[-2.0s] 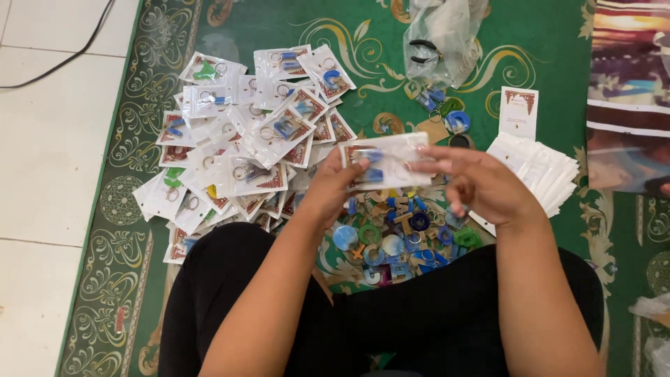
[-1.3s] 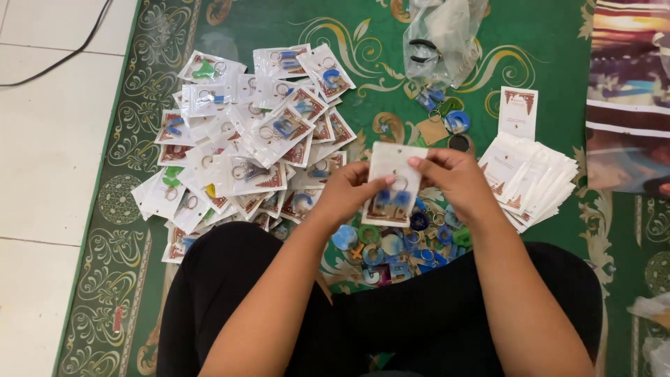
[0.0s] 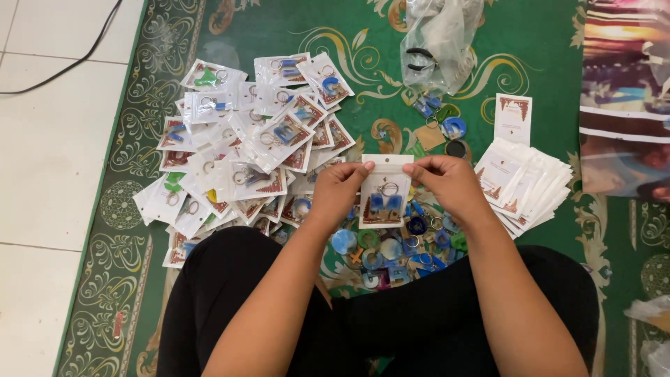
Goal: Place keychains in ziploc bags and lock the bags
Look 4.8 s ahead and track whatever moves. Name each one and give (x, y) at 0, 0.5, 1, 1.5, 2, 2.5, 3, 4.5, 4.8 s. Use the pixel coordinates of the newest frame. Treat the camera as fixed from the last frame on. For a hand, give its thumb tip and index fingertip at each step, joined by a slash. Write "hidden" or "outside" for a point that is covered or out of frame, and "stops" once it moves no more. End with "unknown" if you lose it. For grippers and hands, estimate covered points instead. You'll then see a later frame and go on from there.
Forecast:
ziploc bag with blue M keychain: (384, 192) (357, 167) (248, 130) stops
white printed ziploc bag: hidden hidden hidden hidden (518, 142) (510, 150) (366, 174) (372, 176) (373, 191)
left hand: (371, 165)/(372, 170) (335, 150)/(336, 157) (243, 143)/(209, 139) (253, 145)/(215, 135) (269, 148)/(252, 132) (301, 152)/(293, 139) (365, 185)/(365, 177) (375, 188)/(363, 204) (373, 198)/(358, 209)
right hand: (406, 167)/(408, 169) (419, 162)/(420, 164) (454, 178)/(479, 157) (462, 184)/(477, 185) (529, 166)/(535, 164) (484, 174)/(486, 168) (358, 215)/(363, 204) (385, 186)/(374, 191) (371, 208)/(369, 220)

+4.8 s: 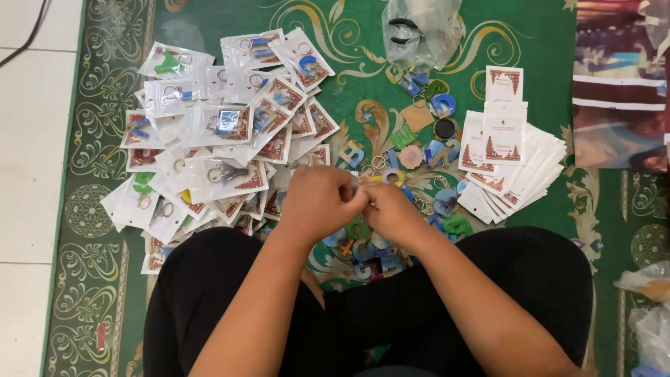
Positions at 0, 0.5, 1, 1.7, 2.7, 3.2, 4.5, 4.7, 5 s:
white printed ziploc bag: (360, 182) (360, 190) (368, 190) (348, 171) (347, 168) (345, 165) (363, 181) (368, 186) (368, 187)
narrow blue letter keychain: hidden hidden hidden hidden (424, 166) (390, 150) (370, 178) (364, 186) (362, 184)
left hand: (361, 191)/(345, 203) (367, 221)/(367, 162) (373, 219)/(376, 167) (362, 195)/(345, 141) (363, 192)/(342, 138) (361, 188)/(340, 137) (370, 210)/(371, 152) (374, 213)/(375, 157) (374, 214)/(375, 160)
right hand: (360, 200)/(358, 212) (368, 195)/(362, 187) (388, 194)/(369, 190) (398, 176)/(399, 168) (408, 177)/(412, 166) (389, 162)/(397, 157) (385, 180)/(379, 170) stops

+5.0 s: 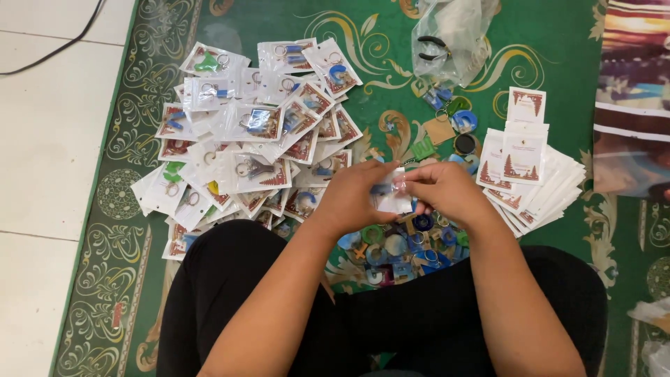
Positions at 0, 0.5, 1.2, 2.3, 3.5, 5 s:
white printed ziploc bag: (390, 192) (389, 188) (389, 188) (388, 168) (384, 183) (359, 159)
narrow blue letter keychain: (383, 188) (378, 188) (379, 189) (377, 163) (378, 193) (360, 171)
left hand: (394, 219)/(399, 166) (391, 216)/(395, 161) (395, 215)/(400, 162) (359, 156)/(361, 140) (391, 170)/(388, 163) (339, 136)/(339, 138)
right hand: (404, 190)/(400, 181) (410, 188)/(397, 181) (399, 187)/(385, 180) (418, 171)/(396, 159) (406, 162)/(407, 163) (424, 147)/(425, 155)

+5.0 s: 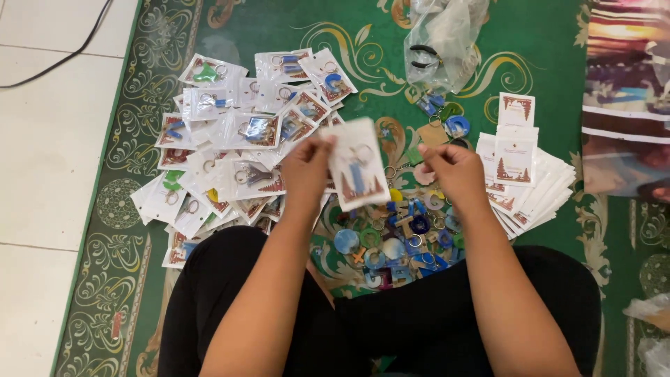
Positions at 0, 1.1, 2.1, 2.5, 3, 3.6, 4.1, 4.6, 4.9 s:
white printed ziploc bag: (356, 164) (357, 130) stops
narrow blue letter keychain: (357, 176) (366, 129) stops
white printed ziploc bag: (515, 155) (515, 155) (516, 159) (517, 130) (386, 171) (396, 151) (380, 167) (377, 175) (381, 189)
left hand: (335, 142)/(336, 144) (268, 130)/(288, 156) (289, 147)/(272, 162) (338, 151)/(333, 159) (371, 186)/(368, 180) (374, 176)/(351, 157) (385, 177)/(379, 190) (376, 185)/(367, 200) (381, 193)/(370, 193)
right hand: (418, 152)/(420, 160) (406, 134)/(420, 110) (512, 164)/(543, 165) (507, 153)/(517, 156) (404, 176)/(410, 164) (422, 166)/(421, 157) (389, 185)/(389, 180) (394, 179)/(380, 180) (395, 196)/(374, 191)

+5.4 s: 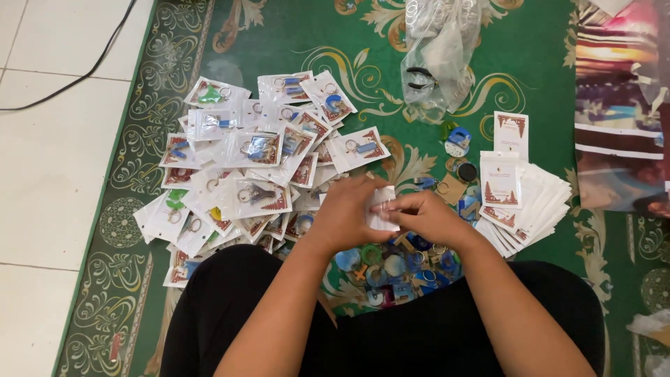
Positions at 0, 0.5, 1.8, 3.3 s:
white printed ziploc bag: (382, 208) (378, 205) (371, 193) (379, 202)
wide blue letter keychain: (426, 184) hidden (418, 171) (396, 190)
left hand: (391, 237)/(389, 185) (391, 232)/(384, 185) (387, 213)/(372, 169) (390, 226)/(380, 176)
right hand: (385, 216)/(376, 204) (402, 192)/(399, 186) (421, 171)/(412, 153) (398, 193)/(398, 179)

